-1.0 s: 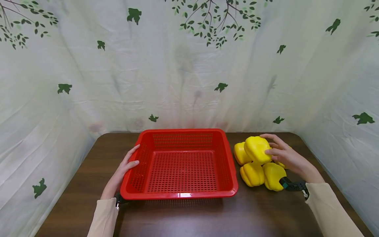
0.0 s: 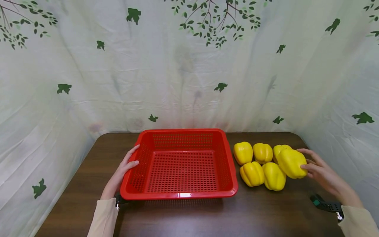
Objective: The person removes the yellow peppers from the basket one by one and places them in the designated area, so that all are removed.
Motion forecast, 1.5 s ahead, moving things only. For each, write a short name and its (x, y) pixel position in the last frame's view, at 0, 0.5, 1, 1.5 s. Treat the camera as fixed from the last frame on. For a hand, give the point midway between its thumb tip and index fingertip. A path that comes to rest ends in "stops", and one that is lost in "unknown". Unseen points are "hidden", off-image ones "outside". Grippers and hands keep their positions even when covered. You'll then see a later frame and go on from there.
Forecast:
yellow bell pepper: (293, 163) (299, 173) (297, 177) hidden
right hand: (293, 157) (300, 165) (296, 170) unknown

